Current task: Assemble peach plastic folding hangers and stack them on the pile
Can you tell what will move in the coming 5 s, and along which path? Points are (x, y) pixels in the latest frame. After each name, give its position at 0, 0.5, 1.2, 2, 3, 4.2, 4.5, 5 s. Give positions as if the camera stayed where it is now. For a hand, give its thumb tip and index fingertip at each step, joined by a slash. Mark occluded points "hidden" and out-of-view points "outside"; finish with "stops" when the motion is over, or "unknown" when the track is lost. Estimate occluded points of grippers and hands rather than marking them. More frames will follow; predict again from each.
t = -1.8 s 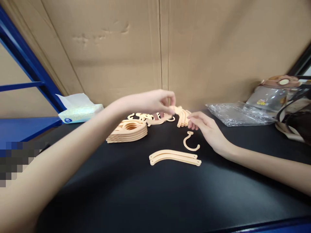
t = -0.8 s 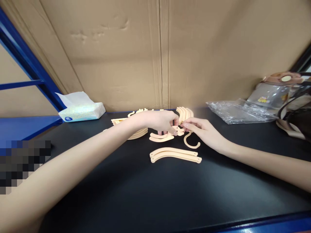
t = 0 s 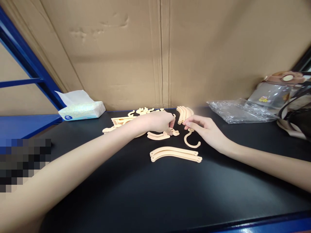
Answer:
peach plastic hanger hook: (189, 141) (189, 141) (196, 134) (186, 124) (187, 129) (182, 126) stops
long peach plastic hanger arm: (176, 154) (176, 154) (179, 159) (149, 137) (151, 146) (159, 143) stops
small peach plastic hanger clip: (161, 138) (167, 138) (167, 138) (167, 138) (167, 138) hidden hidden hidden
left hand: (172, 134)/(170, 130) (175, 131)/(171, 131) (167, 162)/(159, 160) (160, 138)/(151, 147) (159, 149)/(153, 157) (168, 145)/(165, 149) stops
right hand: (185, 123)/(184, 128) (192, 130)/(186, 132) (190, 134)/(188, 136) (184, 133)/(181, 132) (184, 135)/(181, 123) (179, 132)/(178, 124) (180, 133)/(176, 123) (180, 134)/(174, 120)

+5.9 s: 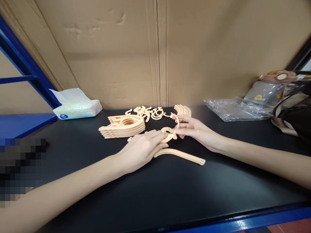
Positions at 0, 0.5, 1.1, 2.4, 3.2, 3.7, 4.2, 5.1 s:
peach plastic hanger hook: (177, 124) (177, 124) (178, 121) (167, 123) (163, 121) (167, 127) stops
long peach plastic hanger arm: (158, 141) (158, 142) (155, 141) (150, 151) (146, 154) (145, 159) (146, 155) (147, 156)
long peach plastic hanger arm: (180, 154) (180, 154) (180, 154) (177, 155) (183, 143) (181, 143) (181, 144) (183, 146)
left hand: (166, 143)/(162, 147) (166, 143)/(163, 144) (164, 143)/(164, 142) (167, 138)/(165, 142) (165, 129)/(171, 133) (169, 138)/(173, 143) (168, 139)/(172, 141) (167, 139)/(170, 149)
right hand: (175, 132)/(171, 119) (175, 131)/(172, 119) (174, 130)/(173, 115) (174, 158)/(176, 149) (176, 145)/(183, 149) (178, 146)/(182, 146) (177, 147)/(181, 148) (175, 148)/(191, 153)

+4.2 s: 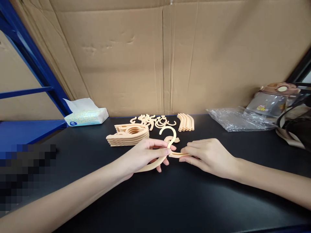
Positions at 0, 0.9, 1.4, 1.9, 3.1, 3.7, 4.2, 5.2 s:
peach plastic hanger hook: (172, 135) (172, 137) (174, 144) (180, 145) (184, 153) (187, 152) (190, 145) (194, 135)
long peach plastic hanger arm: (152, 166) (153, 166) (147, 163) (179, 171) (187, 164) (189, 164) (184, 165) (192, 153)
long peach plastic hanger arm: (186, 155) (188, 157) (185, 147) (185, 143) (185, 147) (188, 147) (183, 147) (197, 129)
small peach plastic hanger clip: hidden hidden (162, 145) (162, 145) (162, 145) (162, 145) (164, 146) (169, 147)
left hand: (174, 150)/(177, 152) (173, 150)/(175, 159) (175, 158)/(160, 166) (183, 176)/(180, 172) unknown
right hand: (182, 158)/(186, 159) (180, 159)/(196, 165) (183, 156)/(187, 149) (185, 149)/(190, 153) (191, 146)/(185, 144) (216, 137)/(204, 130) (185, 166)/(188, 169) (189, 155)/(189, 155)

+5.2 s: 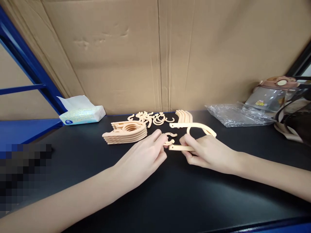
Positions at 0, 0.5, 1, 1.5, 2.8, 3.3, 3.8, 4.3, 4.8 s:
peach plastic hanger hook: (191, 131) (188, 135) (188, 136) (187, 137) (186, 140) (186, 141) (185, 141) (182, 142) (180, 137)
long peach plastic hanger arm: (190, 149) (189, 155) (188, 155) (188, 157) (187, 158) (187, 159) (183, 163) (190, 167) (188, 163)
long peach plastic hanger arm: (194, 125) (189, 131) (189, 130) (188, 131) (187, 135) (187, 135) (185, 136) (184, 135) (183, 132)
small peach plastic hanger clip: (166, 144) (163, 146) (166, 153) (166, 155) (167, 159) (167, 161) (160, 165) (164, 176) (164, 151)
left hand: (161, 147)/(161, 154) (159, 154)/(166, 150) (170, 155)/(171, 157) (171, 162)/(165, 166) (170, 162)/(160, 161) (171, 166)/(163, 164) (165, 166)/(163, 168) (164, 175)/(162, 178) (153, 165)/(173, 170)
right hand: (186, 151)/(186, 151) (181, 160)/(184, 156) (180, 159)/(180, 161) (180, 161)/(182, 162) (178, 165)/(182, 169) (179, 164)/(181, 167) (183, 165)/(179, 159) (186, 136)/(185, 136) (184, 134)/(183, 135)

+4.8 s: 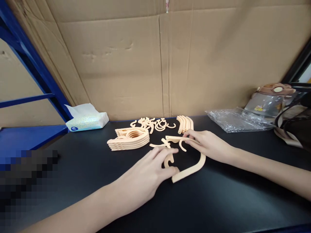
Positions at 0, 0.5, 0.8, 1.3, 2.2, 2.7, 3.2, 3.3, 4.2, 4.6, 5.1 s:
peach plastic hanger hook: (182, 144) (181, 143) (181, 148) (181, 147) (180, 159) (180, 167) (174, 192) (171, 187) (168, 182) (169, 175) (169, 176)
long peach plastic hanger arm: (191, 170) (190, 173) (190, 176) (188, 174) (187, 176) (180, 188) (159, 180) (159, 177) (160, 168) (160, 163) (161, 161)
long peach plastic hanger arm: (186, 139) (185, 138) (185, 142) (185, 141) (186, 153) (184, 163) (180, 207) (180, 220) (174, 209) (177, 205) (179, 202)
small peach plastic hanger clip: (168, 158) (176, 157) (177, 163) (185, 163) (178, 169) (170, 169) (170, 168) (172, 168) (172, 164) (170, 158) hidden
small peach plastic hanger clip: (162, 144) (162, 144) (162, 144) (162, 144) (162, 144) (162, 144) (162, 144) (162, 144) (189, 159) (189, 163) (190, 163)
left hand: (158, 172)/(177, 177) (167, 184)/(178, 182) (177, 186)/(177, 181) (174, 184)/(188, 170) (163, 173)/(186, 177) (167, 168)/(172, 164) (164, 174)/(164, 176) (163, 173)/(164, 175) (160, 168)/(163, 170) (167, 160)/(166, 161) (180, 214)/(184, 160)
right hand: (187, 141)/(185, 142) (186, 138)/(186, 141) (186, 142)/(185, 144) (186, 143)/(186, 145) (187, 156)/(183, 152) (182, 172)/(178, 165) (185, 199)/(195, 192) (186, 183)/(197, 183) (188, 162)/(184, 162) (183, 170)/(185, 167) (185, 158)/(183, 161)

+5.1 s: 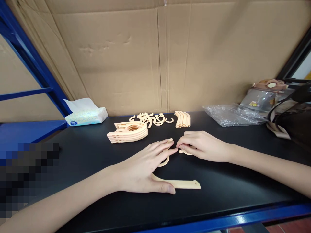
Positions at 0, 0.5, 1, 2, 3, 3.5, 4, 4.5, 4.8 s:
long peach plastic hanger arm: (157, 150) (158, 146) (158, 145) (156, 144) (158, 142) (160, 145) (160, 140) (161, 139) (162, 138)
long peach plastic hanger arm: (174, 184) (169, 165) (166, 164) (163, 163) (167, 155) (166, 160) (167, 152) stops
small peach plastic hanger clip: (185, 152) (186, 153) (185, 146) (187, 147) (183, 141) (187, 140) (184, 147) (185, 143) (184, 142)
left hand: (174, 194)/(179, 149) (171, 170)/(177, 149) (170, 169)/(174, 148) (165, 168)/(173, 150) (174, 158)/(168, 159) (175, 163)/(170, 159) (172, 154)/(167, 159) (173, 152)/(167, 157) (173, 152)/(167, 156)
right hand: (181, 147)/(178, 150) (185, 152)/(184, 152) (185, 142)/(182, 145) (181, 141)/(184, 145) (186, 144)/(187, 147) (187, 142)/(187, 148) (185, 148)/(191, 155) (182, 145)/(187, 152) (180, 148)/(189, 152)

